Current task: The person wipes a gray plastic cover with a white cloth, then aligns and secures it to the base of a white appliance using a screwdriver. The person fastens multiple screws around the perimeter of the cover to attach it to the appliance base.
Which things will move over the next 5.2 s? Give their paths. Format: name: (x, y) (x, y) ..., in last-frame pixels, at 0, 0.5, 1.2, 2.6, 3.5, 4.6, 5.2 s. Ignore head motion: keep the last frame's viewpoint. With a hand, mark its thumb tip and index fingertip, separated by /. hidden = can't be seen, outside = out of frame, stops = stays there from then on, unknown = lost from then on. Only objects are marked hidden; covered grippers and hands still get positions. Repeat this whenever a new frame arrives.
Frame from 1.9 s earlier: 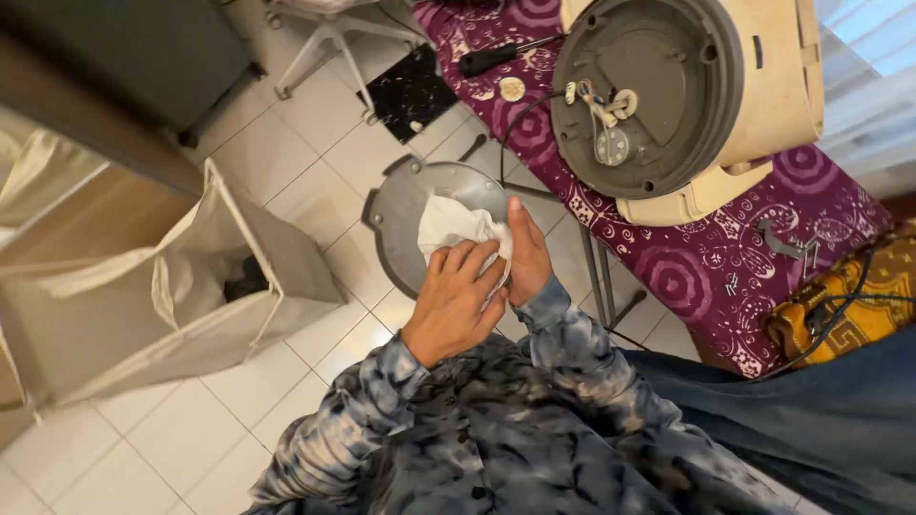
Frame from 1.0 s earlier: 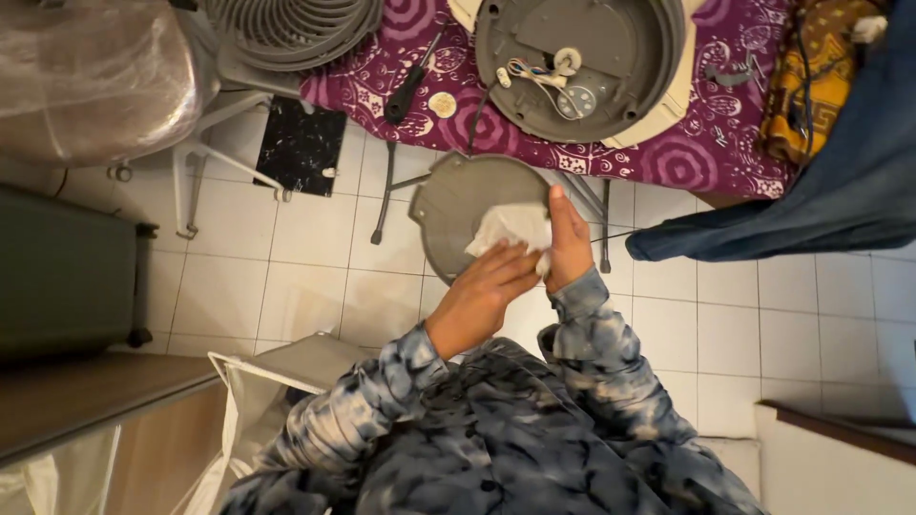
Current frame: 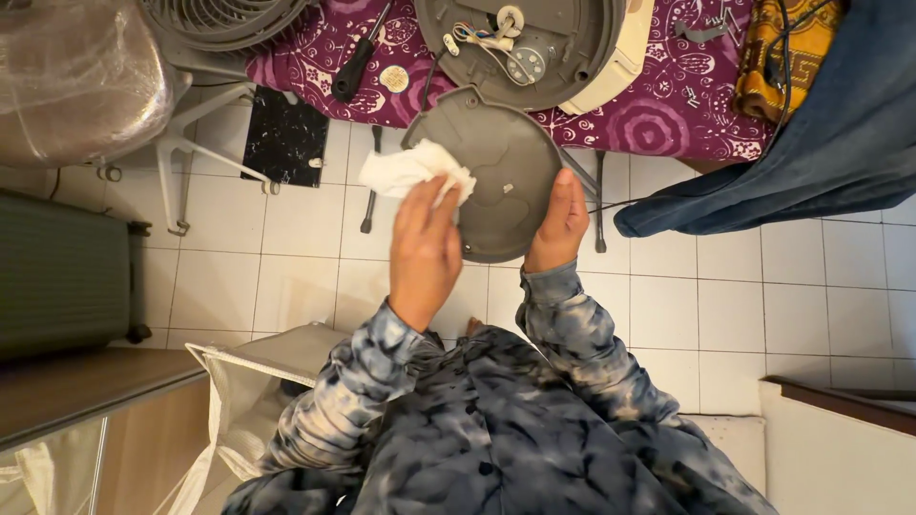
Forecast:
round gray plastic cover: (482, 177) (477, 189) (494, 187) (470, 191) (461, 187) (454, 214) (447, 241)
white cloth: (415, 172) (481, 231) (521, 222) (425, 219) (471, 251) (455, 289) (459, 278)
left hand: (444, 231)/(452, 198) (487, 291)/(507, 265) (520, 271)/(545, 254) (459, 260)/(464, 243) (482, 298)/(495, 264) (454, 275)/(465, 274) (477, 326)/(489, 296)
right hand: (568, 179)/(542, 172) (564, 180)/(535, 170) (589, 177)/(554, 168) (550, 178)/(534, 161) (542, 183)/(527, 172) (525, 202)/(521, 192) (507, 221)/(505, 214)

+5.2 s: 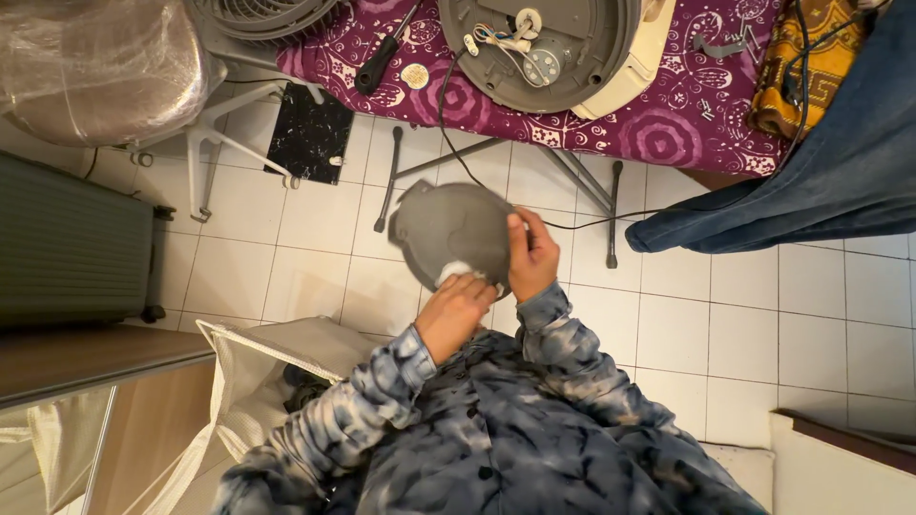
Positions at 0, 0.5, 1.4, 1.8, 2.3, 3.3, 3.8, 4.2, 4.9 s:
round gray plastic cover: (454, 237) (479, 211) (473, 208) (469, 227) (475, 215) (483, 208) (458, 234) (484, 229) (520, 243)
white cloth: (462, 273) (491, 258) (412, 198) (456, 266) (451, 250) (507, 234) (477, 193) (505, 237) (475, 240)
left hand: (477, 322)/(491, 293) (483, 305)/(509, 273) (441, 252)/(440, 228) (471, 291)/(477, 281) (469, 298)/(470, 258) (516, 280)/(540, 252) (501, 229)/(514, 204) (519, 284)/(539, 258) (449, 258)/(471, 235)
right hand: (513, 222)/(513, 216) (544, 202)/(537, 197) (543, 200)/(540, 190) (530, 208)/(529, 200) (540, 203)/(537, 195) (566, 194)/(543, 198) (542, 207)/(524, 206) (562, 209)/(543, 221) (581, 206)/(565, 214)

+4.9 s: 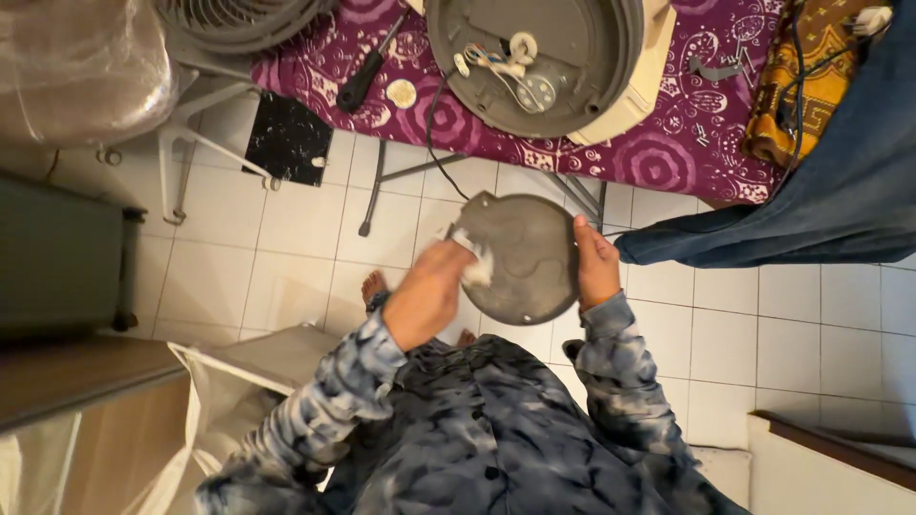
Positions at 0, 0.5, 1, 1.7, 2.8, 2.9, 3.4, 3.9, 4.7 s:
round gray plastic cover: (518, 259) (461, 237) (441, 219) (467, 153) (480, 167) (483, 159) (492, 158) (459, 178) (437, 187)
white cloth: (474, 260) outside outside stops
small round cream sticker: (401, 94) (401, 94) (401, 94) (458, 162) (476, 174) (480, 163) (486, 154) (454, 172) (362, 51)
left hand: (449, 283)/(471, 260) outside (383, 61)/(387, 56) (447, 150)/(445, 154) (466, 171)/(462, 157) (472, 186)/(480, 156) (489, 233)/(491, 159) (432, 233)/(449, 162) (351, 37)/(345, 17)
right hand: (581, 223)/(564, 229) (521, 190)/(499, 201) (507, 188)/(490, 196) (544, 159)/(526, 155) (491, 188)/(516, 177) (492, 187)/(517, 174) (514, 180)/(531, 172) (509, 189)/(509, 182) (496, 186)/(492, 183)

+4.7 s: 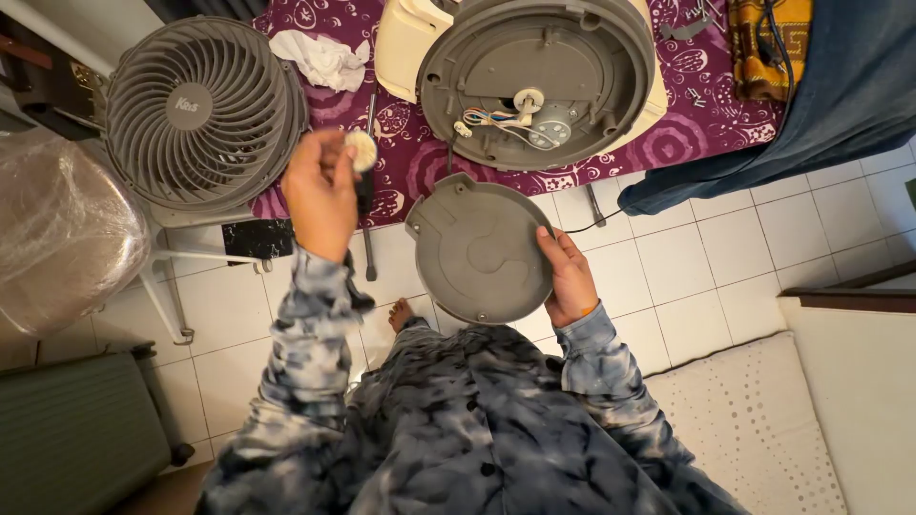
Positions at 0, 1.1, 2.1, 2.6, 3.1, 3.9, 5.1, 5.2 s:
round gray plastic cover: (482, 250) (497, 228) (529, 168) (525, 165) (521, 145) (528, 136) (522, 111) (519, 108)
left hand: (354, 150)/(338, 132) (446, 247)/(435, 211) (469, 187)/(454, 144) (463, 181)/(449, 136) (451, 173)/(430, 122) (468, 181)/(447, 167) (462, 156)/(438, 123) (456, 155)/(434, 119)
right hand: (545, 232)/(533, 223) (605, 230)/(549, 216) (574, 207)/(593, 189) (570, 205)/(586, 190) (574, 184)/(579, 170) (577, 159)/(615, 134) (563, 148)/(609, 114) (559, 150)/(604, 118)

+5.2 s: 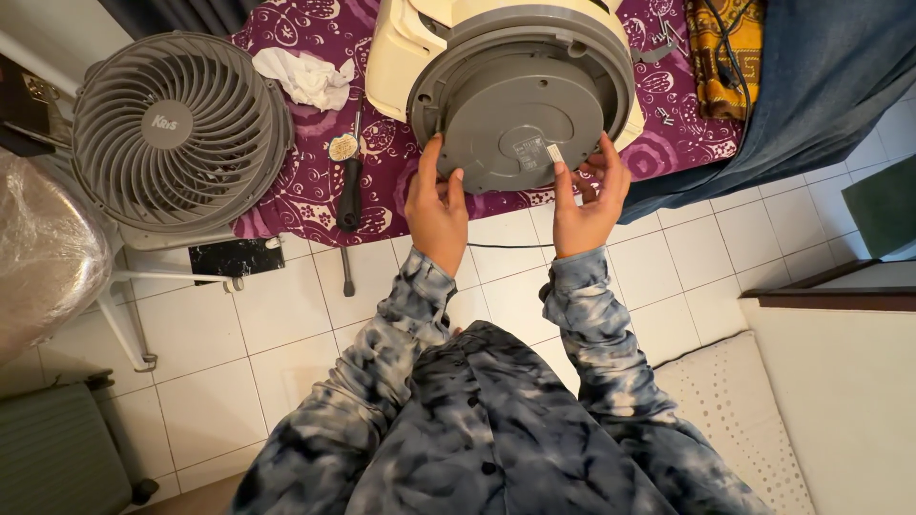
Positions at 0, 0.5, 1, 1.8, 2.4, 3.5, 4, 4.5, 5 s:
round gray plastic cover: (521, 126) (521, 122) (518, 122) (522, 125) (575, 154) (589, 166) (573, 170) (566, 165) (581, 192)
cream appliance with gray base: (510, 66) (510, 66) (510, 66) (510, 66) (510, 66) (510, 66) (510, 66) (513, 81) (512, 85)
black power cord: (501, 246) (501, 246) (501, 246) (501, 246) (501, 246) (480, 261) (464, 262) (471, 273) (475, 267)
left hand: (459, 171)/(437, 136) (456, 147)/(437, 123) (452, 146)/(436, 128) (427, 157)/(440, 128) (481, 236)/(472, 190) (457, 188)/(439, 144) (445, 183)/(429, 129) (452, 173)/(431, 111) (444, 165)/(433, 110)
right hand: (558, 166)/(601, 136) (560, 155)/(600, 126) (563, 148)/(593, 125) (586, 142)/(606, 116) (606, 177)/(611, 165) (598, 206)/(622, 173) (579, 204)/(576, 176) (572, 202)/(571, 174) (589, 235)/(589, 196)

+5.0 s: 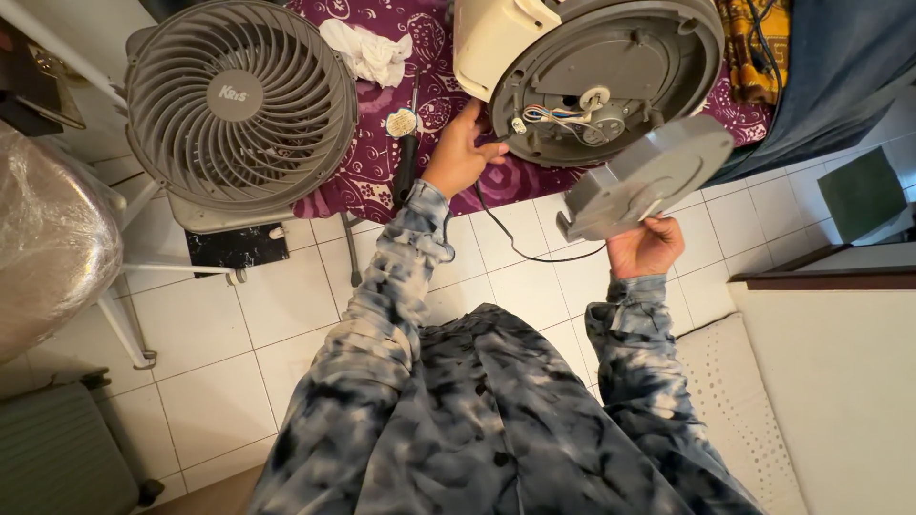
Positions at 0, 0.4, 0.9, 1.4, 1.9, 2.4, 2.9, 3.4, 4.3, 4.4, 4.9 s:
round gray plastic cover: (647, 177) (620, 161) (598, 114) (603, 104) (596, 96) (600, 94) (599, 89) (605, 88) stops
cream appliance with gray base: (594, 64) (597, 61) (595, 55) (598, 55) (592, 52) (597, 57) (602, 57) (614, 59) (609, 75) stops
black power cord: (518, 253) (525, 250) (518, 250) (520, 248) (516, 245) (519, 242) (541, 232) stops
left hand: (501, 147)/(491, 89) (498, 147)/(492, 91) (500, 150)/(490, 85) (502, 147)/(490, 85) (503, 147)/(490, 85) (500, 146)/(492, 90) (525, 119)/(498, 76) (539, 117)/(506, 82) (547, 121)/(508, 78) (544, 117)/(506, 77) (544, 114)/(500, 76)
right hand: (654, 221)/(655, 182) (640, 208)/(658, 155) (619, 156)/(663, 119) (625, 148)/(665, 116) (599, 136)/(669, 112) (581, 133)/(708, 95) (591, 128)/(726, 54) (627, 105)/(738, 29) (642, 83)/(740, 17) (640, 88)/(739, 19) (630, 112)/(735, 27)

